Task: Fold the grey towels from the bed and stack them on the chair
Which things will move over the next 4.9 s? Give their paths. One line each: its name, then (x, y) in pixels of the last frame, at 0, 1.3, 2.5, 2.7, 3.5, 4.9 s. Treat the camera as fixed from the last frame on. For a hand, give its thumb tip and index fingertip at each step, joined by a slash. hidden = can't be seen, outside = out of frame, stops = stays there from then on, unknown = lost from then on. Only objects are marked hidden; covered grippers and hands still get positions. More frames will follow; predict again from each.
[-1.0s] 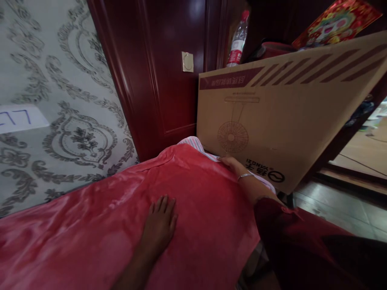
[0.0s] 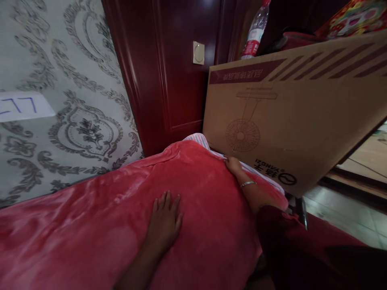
coral red fleece blanket: (118, 226) (123, 224) (124, 222) (126, 220) (126, 223) (126, 223)
right hand: (225, 160)/(223, 158) (256, 176)/(258, 175) (241, 166)/(244, 170) (233, 163)/(235, 164) (219, 173)/(220, 163) (149, 267)/(147, 245)

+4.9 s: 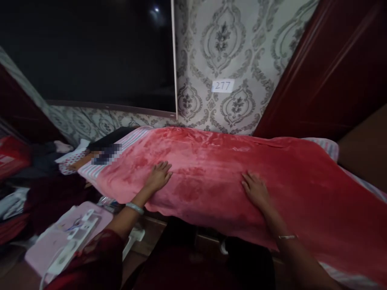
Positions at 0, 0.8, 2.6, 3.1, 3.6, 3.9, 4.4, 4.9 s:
coral red fleece blanket: (233, 181) (227, 173) (222, 173) (224, 174) (222, 172) (224, 174) (228, 174) (230, 175)
left hand: (171, 172)/(172, 165) (146, 160)/(148, 160) (134, 144)/(134, 143) (127, 146)/(130, 143) (120, 137)/(123, 137) (119, 138)/(121, 138) (123, 141)/(121, 141) (123, 144)/(122, 144)
right hand: (244, 179)/(242, 172) (244, 183)/(242, 176) (200, 171)/(198, 165) (196, 172)/(195, 163) (193, 168)/(192, 165) (198, 162)/(196, 164) (200, 162)/(201, 165) (202, 175)/(201, 177)

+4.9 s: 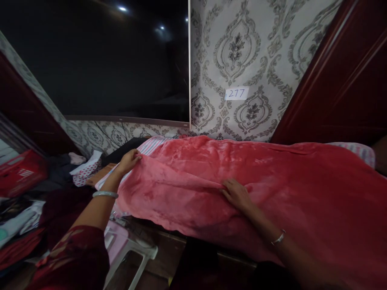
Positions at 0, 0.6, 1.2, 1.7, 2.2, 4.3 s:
coral red fleece blanket: (254, 187) (257, 191) (262, 194) (262, 196) (263, 191) (228, 176)
left hand: (140, 157)/(139, 157) (134, 161)/(134, 157) (130, 177)/(128, 173) (135, 182)/(140, 174) (142, 175)/(143, 172) (87, 70)/(79, 54)
right hand: (223, 188)/(222, 189) (230, 184)/(223, 185) (241, 201)/(231, 199) (242, 207)/(233, 204) (248, 201)/(242, 199) (351, 95)/(340, 93)

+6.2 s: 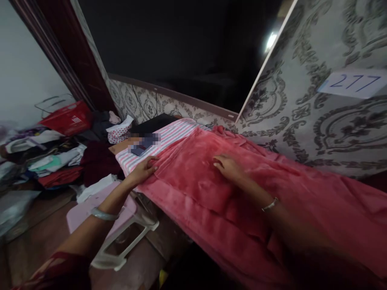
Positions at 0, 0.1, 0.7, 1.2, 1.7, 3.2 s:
coral red fleece blanket: (254, 197) (253, 199) (253, 217) (255, 222) (256, 222) (306, 249)
left hand: (160, 168)/(158, 162) (157, 169)/(156, 163) (147, 181)/(146, 177) (144, 179)/(147, 178) (145, 175)/(151, 182) (152, 177)/(143, 174)
right hand: (216, 164)/(212, 160) (205, 178)/(201, 171) (181, 174)/(180, 181) (174, 163)/(169, 165) (162, 158)/(157, 162) (301, 289)/(275, 262)

